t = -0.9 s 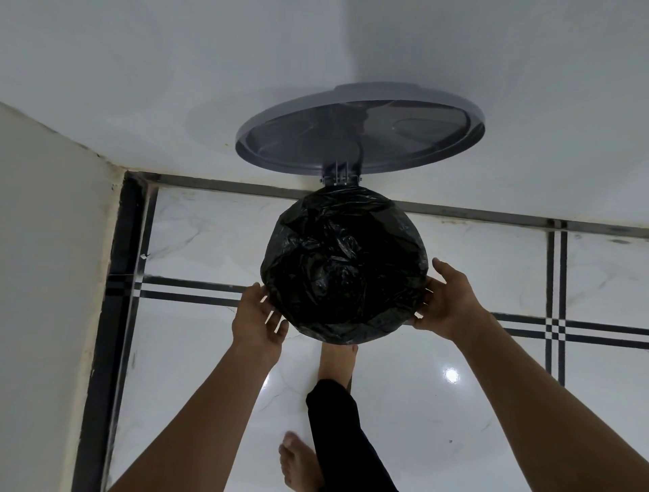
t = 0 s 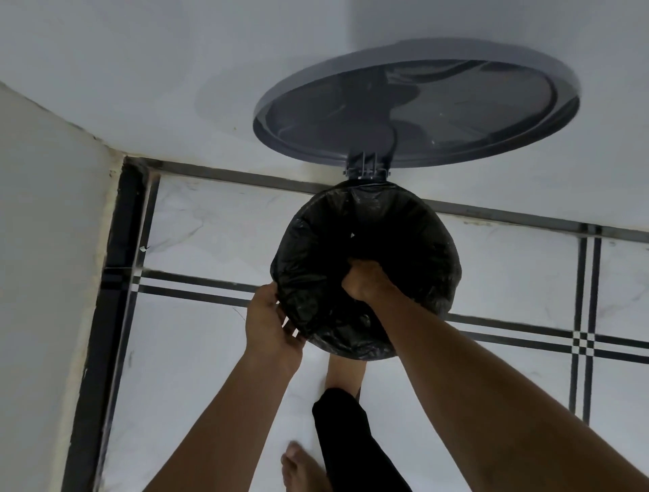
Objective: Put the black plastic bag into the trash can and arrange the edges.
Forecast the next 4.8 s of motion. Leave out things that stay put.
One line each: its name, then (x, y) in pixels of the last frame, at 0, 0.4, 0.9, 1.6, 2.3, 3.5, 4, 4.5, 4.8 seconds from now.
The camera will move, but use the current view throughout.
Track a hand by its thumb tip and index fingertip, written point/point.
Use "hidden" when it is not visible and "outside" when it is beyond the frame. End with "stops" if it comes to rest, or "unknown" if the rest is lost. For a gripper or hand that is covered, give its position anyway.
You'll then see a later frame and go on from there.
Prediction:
left hand: (289, 291)/(287, 297) (286, 288)/(288, 290) (285, 291)/(286, 292) (286, 290)/(286, 292) (284, 292)/(286, 289) (284, 288)/(289, 287) (286, 288)/(287, 294) (279, 286)/(292, 292) (272, 283)/(293, 294)
right hand: (350, 276)/(351, 267) (353, 278)/(353, 273) (344, 281)/(348, 280) (335, 275)/(343, 274) (343, 277)/(352, 276) (454, 264)/(452, 254) (455, 274)/(438, 285) (461, 279)/(434, 292) (462, 280)/(431, 293)

